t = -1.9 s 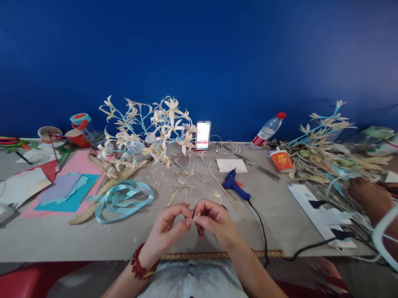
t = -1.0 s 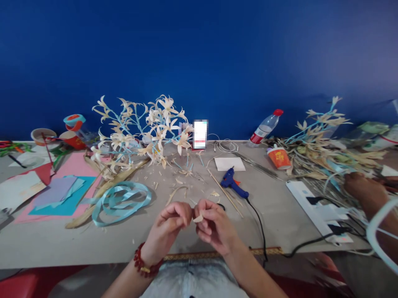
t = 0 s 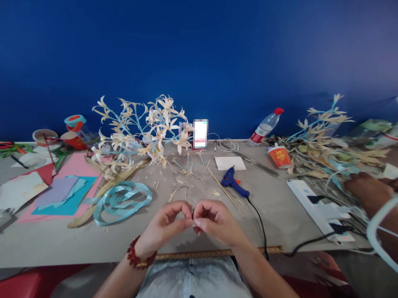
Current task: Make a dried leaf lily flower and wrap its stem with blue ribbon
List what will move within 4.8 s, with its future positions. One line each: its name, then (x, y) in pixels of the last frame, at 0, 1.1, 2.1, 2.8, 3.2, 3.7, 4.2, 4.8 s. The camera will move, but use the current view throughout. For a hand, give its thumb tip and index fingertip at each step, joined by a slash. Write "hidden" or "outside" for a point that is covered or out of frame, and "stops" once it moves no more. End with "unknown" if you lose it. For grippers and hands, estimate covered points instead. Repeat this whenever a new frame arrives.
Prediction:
small dried leaf petal: (193, 223) (192, 222) (192, 218) (188, 216) (195, 218) (182, 213) (178, 205) (178, 204)
left hand: (193, 220)/(190, 224) (185, 219)/(184, 223) (188, 216)/(186, 220) (189, 219)/(188, 220) (189, 215)/(190, 217) (182, 217)/(179, 219) (177, 208)/(176, 211) (178, 206)/(177, 209)
right hand: (195, 223)/(197, 223) (197, 219)/(199, 222) (192, 221)/(195, 221) (191, 216)/(194, 218) (196, 216)/(199, 218) (212, 219)/(213, 219) (221, 223)/(216, 213) (219, 226)/(218, 223)

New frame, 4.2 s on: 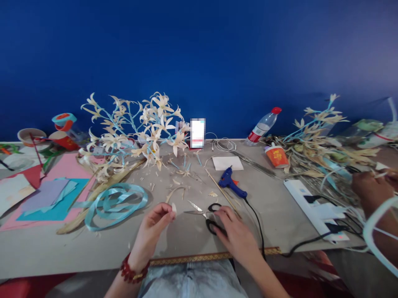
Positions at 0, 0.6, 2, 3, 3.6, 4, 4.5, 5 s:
small dried leaf petal: (174, 209) (174, 207) (178, 207) (180, 210) (180, 211) (172, 204) (170, 171) hidden
black-handled scissors: (205, 214) (208, 221) (194, 229) (195, 233) (196, 233) (203, 222) (204, 213) (204, 215)
left hand: (174, 211)/(173, 214) (175, 210)/(173, 213) (178, 212)/(177, 215) (180, 215)/(180, 218) (181, 215)/(180, 219) (171, 208)/(172, 210) (170, 175)/(171, 178) (175, 173)/(180, 175)
right hand: (219, 225)/(214, 215) (217, 228)/(216, 226) (193, 239)/(200, 237) (191, 249)/(203, 244) (189, 245)/(206, 246) (200, 231)/(209, 231) (204, 223)/(212, 223) (204, 224)/(211, 223)

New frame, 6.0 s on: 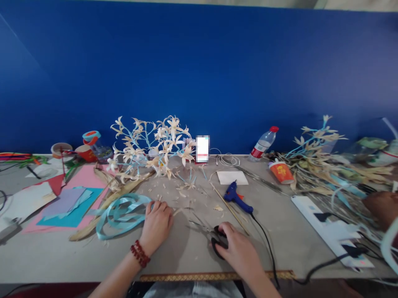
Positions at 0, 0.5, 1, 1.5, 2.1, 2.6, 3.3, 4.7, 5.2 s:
black-handled scissors: (210, 232) (212, 223) (204, 224) (202, 232) (218, 223) (205, 252) (213, 227) (207, 233) (210, 228)
long dried leaf strip: (176, 212) (188, 217) (194, 233) (193, 222) (196, 235) (183, 243) (182, 234) (182, 230) (181, 230)
left hand: (172, 214)/(172, 218) (186, 227)/(185, 234) (195, 239)/(196, 247) (194, 226)/(192, 229) (184, 229)/(186, 228) (192, 238)/(190, 248) (188, 239)/(191, 243) (189, 237)/(191, 244) (184, 233)/(186, 240)
right hand: (218, 243)/(218, 234) (206, 228)/(208, 225) (193, 234)/(202, 227) (192, 244)/(202, 237) (203, 232)/(213, 228) (200, 262)/(199, 251) (199, 243)/(206, 234) (192, 248)/(202, 236) (194, 244)/(205, 234)

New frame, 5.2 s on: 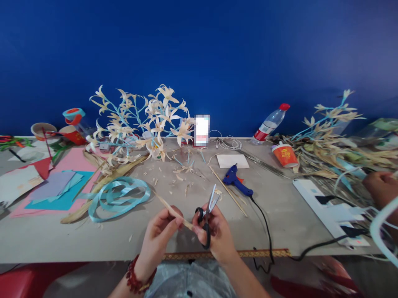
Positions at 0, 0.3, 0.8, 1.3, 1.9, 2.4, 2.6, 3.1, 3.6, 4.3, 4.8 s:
black-handled scissors: (208, 212) (209, 208) (212, 204) (210, 205) (197, 216) (201, 222) (194, 226) (191, 218) (190, 220) (187, 225) (187, 228)
long dried leaf strip: (176, 214) (177, 214) (175, 211) (169, 204) (165, 198) (170, 195) (171, 194) (171, 193) (169, 194) (163, 194) (162, 192)
left hand: (180, 217)/(182, 224) (178, 214)/(178, 221) (174, 208)/(173, 215) (174, 209)/(175, 216) (171, 204)/(171, 210) (168, 193)/(167, 196) (171, 193)/(169, 197) (175, 194)/(173, 201) (175, 196)/(174, 203) (169, 198)/(171, 205) (166, 200)/(170, 204)
right hand: (191, 229)/(202, 218) (193, 226)/(201, 214) (199, 215)/(202, 210) (198, 218)/(207, 214) (194, 230)/(199, 227) (204, 239)/(202, 235) (197, 244)/(197, 236) (192, 234)/(195, 232) (189, 232)/(197, 234) (183, 239)/(196, 239) (182, 244)/(197, 241)

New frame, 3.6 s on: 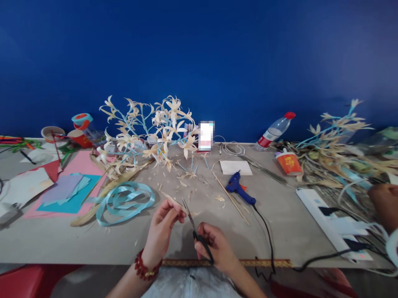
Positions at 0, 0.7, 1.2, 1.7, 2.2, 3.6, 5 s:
left hand: (180, 205)/(179, 212) (174, 207)/(176, 215) (172, 209)/(175, 213) (174, 211)/(175, 217) (181, 212)/(179, 220) (180, 214)/(179, 221) (184, 217)/(182, 225)
right hand: (194, 242)/(201, 243) (188, 248)/(199, 247) (187, 252)/(201, 249) (192, 251)/(200, 248) (195, 255)/(199, 246) (189, 253)/(201, 245) (193, 253)/(202, 246)

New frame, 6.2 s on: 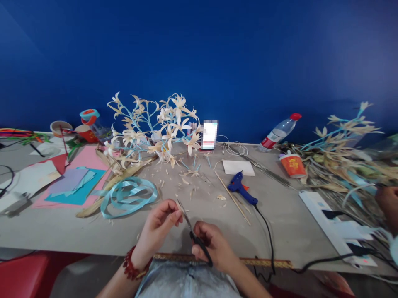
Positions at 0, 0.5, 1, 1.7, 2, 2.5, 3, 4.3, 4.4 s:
black-handled scissors: (192, 233) (193, 232) (194, 231) (202, 213) (214, 202) (205, 212) (199, 224) stops
long dried leaf strip: (178, 207) (180, 207) (181, 211) (191, 221) (192, 211) (185, 204) (187, 204) (189, 209) (189, 209)
left hand: (181, 210)/(180, 216) (181, 210)/(180, 218) (182, 211)/(181, 217) (189, 221)/(189, 223) (185, 209)/(186, 202) (188, 208)/(187, 212) (189, 205)/(188, 211) (191, 209)/(188, 214) (191, 209)/(187, 214)
right hand: (193, 251)/(200, 243) (191, 252)/(202, 244) (190, 245)/(203, 242) (195, 224)/(197, 213) (197, 214)/(204, 206) (197, 225)/(202, 220) (197, 242)/(205, 237) (195, 242)/(207, 234) (195, 242)/(207, 234)

